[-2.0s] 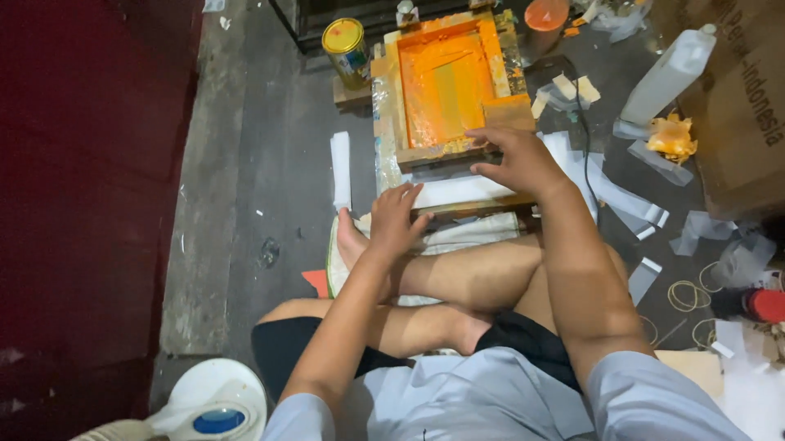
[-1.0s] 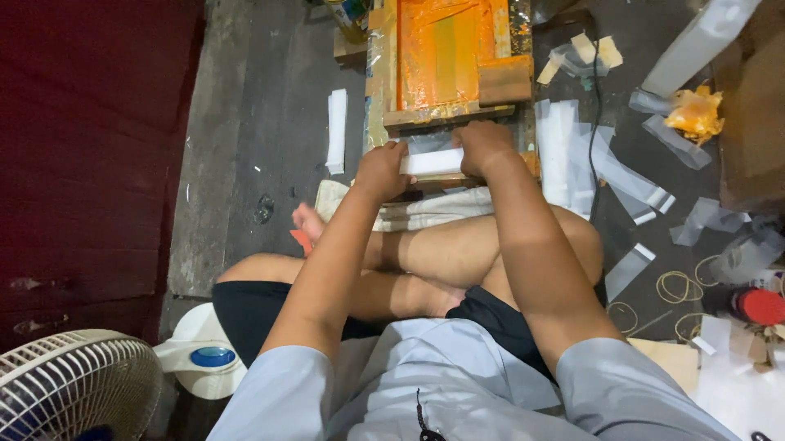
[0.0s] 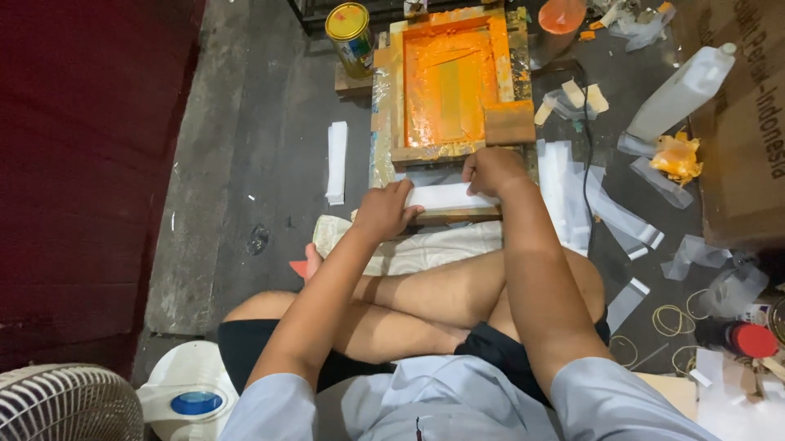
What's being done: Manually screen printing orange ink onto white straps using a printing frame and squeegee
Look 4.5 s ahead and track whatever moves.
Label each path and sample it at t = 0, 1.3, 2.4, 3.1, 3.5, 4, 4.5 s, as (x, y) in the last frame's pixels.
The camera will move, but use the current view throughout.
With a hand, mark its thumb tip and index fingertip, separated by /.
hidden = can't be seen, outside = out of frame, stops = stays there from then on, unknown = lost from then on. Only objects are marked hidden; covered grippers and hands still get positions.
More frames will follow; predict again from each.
translucent white strap: hidden (428, 150) (419, 142) (381, 148) (395, 158) (391, 154) (414, 139)
left hand: (420, 205)/(408, 189) (387, 170)/(374, 152) (365, 157)/(364, 156) (378, 148)/(380, 129) (405, 153)/(411, 141) (361, 157)/(369, 144) (354, 159)/(367, 141)
right hand: (472, 195)/(469, 187) (464, 145)/(462, 139) (474, 124)/(470, 119) (435, 138)/(433, 131) (420, 155)/(417, 147) (451, 139)/(447, 131) (480, 123)/(457, 115)

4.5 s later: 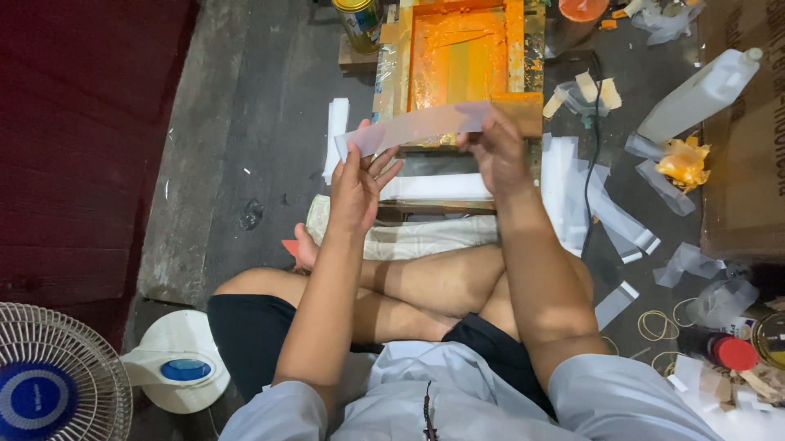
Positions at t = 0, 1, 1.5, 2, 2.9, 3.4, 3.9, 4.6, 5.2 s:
translucent white strap: (415, 126) (472, 148) (472, 154) (423, 152) (411, 145) (417, 141) (427, 141) (443, 133) (428, 134)
left hand: (351, 144)/(367, 124) (410, 157)/(422, 141) (406, 153)/(425, 146) (363, 157)/(372, 138) (353, 159)/(360, 141) (356, 158)/(361, 151) (363, 159)/(365, 157) (380, 166)/(375, 159) (378, 165)/(375, 161)
right hand: (485, 113)/(463, 102) (419, 165)/(423, 100) (421, 158)/(413, 109) (431, 149)/(424, 104) (461, 129)/(450, 90) (473, 122)/(464, 123) (488, 120)/(487, 110) (502, 105)/(494, 94) (487, 149)/(486, 100)

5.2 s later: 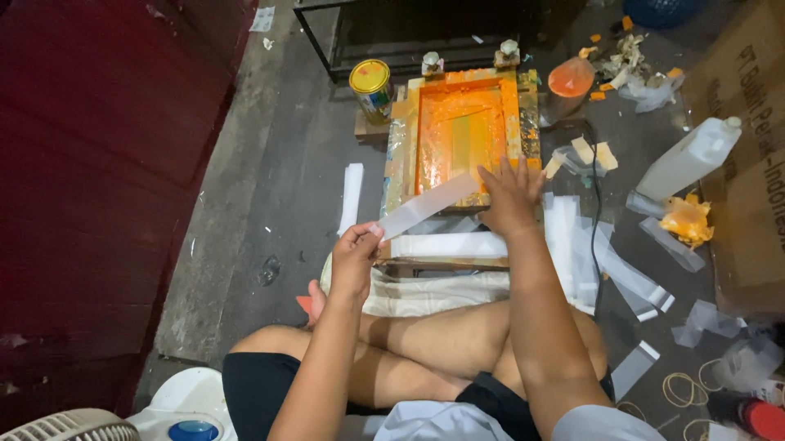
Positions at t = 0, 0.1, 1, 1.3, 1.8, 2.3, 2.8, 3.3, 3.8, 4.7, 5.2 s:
translucent white strap: (426, 205) (423, 207) (396, 221) (407, 203) (439, 169) (443, 166) (446, 167) (445, 179) (445, 179) hidden hidden
wooden printing screen with orange ink: (461, 138) (460, 139) (447, 91) (444, 88) (443, 88) (438, 87) (442, 88) (444, 96) (445, 116) (446, 138) (440, 138)
wooden squeegee: (518, 173) (518, 173) (518, 173) (518, 173) (518, 173) (518, 173) (518, 173) (518, 173) (518, 173) (493, 171) (490, 172)
left hand: (380, 232)/(377, 228) (379, 233)/(375, 229) (370, 244)/(366, 240) (392, 234)/(381, 226) (438, 209)/(431, 196) (449, 201)/(440, 191) (449, 205)/(443, 193) (430, 229)/(419, 204) (390, 212)/(370, 195) (393, 205)/(376, 193) (393, 207)/(376, 194)
right hand: (484, 213)/(480, 168) (483, 215)/(480, 170) (474, 119)/(486, 86) (470, 118)/(483, 92) (469, 119)/(478, 97) (467, 124)/(475, 104) (469, 128)/(476, 107) (472, 146)/(479, 102) (477, 183)/(487, 126) (478, 216)/(480, 183) (480, 197)/(485, 186)

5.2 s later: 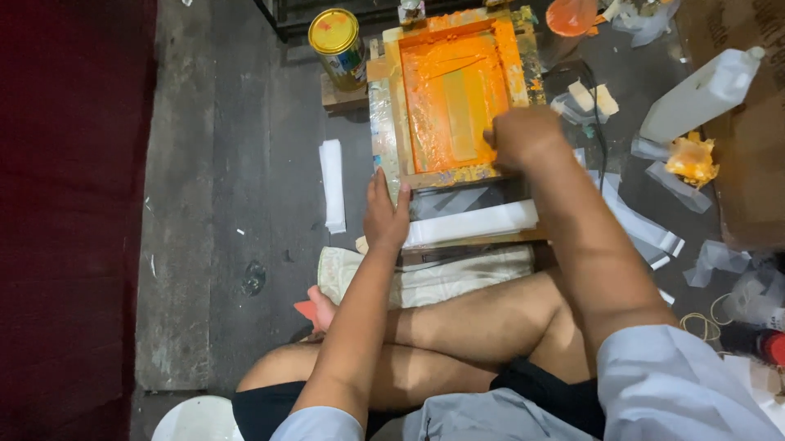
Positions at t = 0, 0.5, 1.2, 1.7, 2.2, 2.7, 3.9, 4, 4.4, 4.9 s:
wooden squeegee: (518, 135) (464, 79) (469, 108) (481, 151) (471, 98) (460, 92) (474, 89) (474, 79) (471, 97) (476, 124)
right hand: (500, 162)/(503, 148) (467, 88)/(456, 91) (475, 129)/(445, 98) (483, 170)/(470, 164) (469, 110)/(461, 106) (451, 109)/(433, 75) (473, 105)/(456, 96) (470, 93)/(454, 82) (455, 107)/(447, 95) (467, 146)/(458, 141)

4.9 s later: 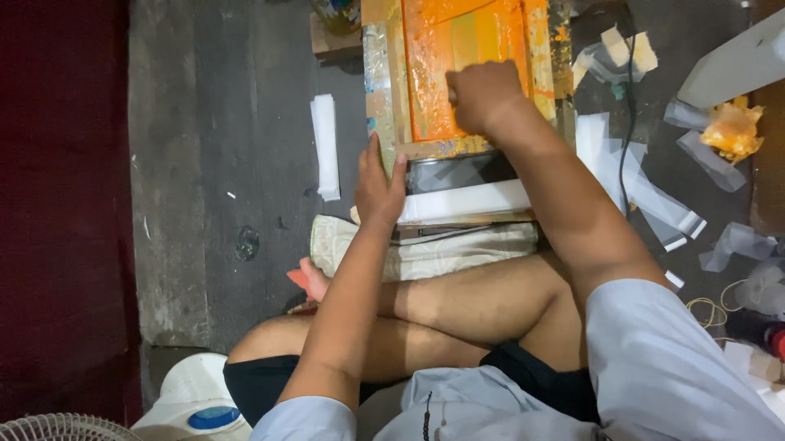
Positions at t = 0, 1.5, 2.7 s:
wooden squeegee: (481, 92) (475, 81) (473, 54)
right hand: (473, 109)/(463, 102) (457, 90)/(454, 82) (450, 66)/(440, 33)

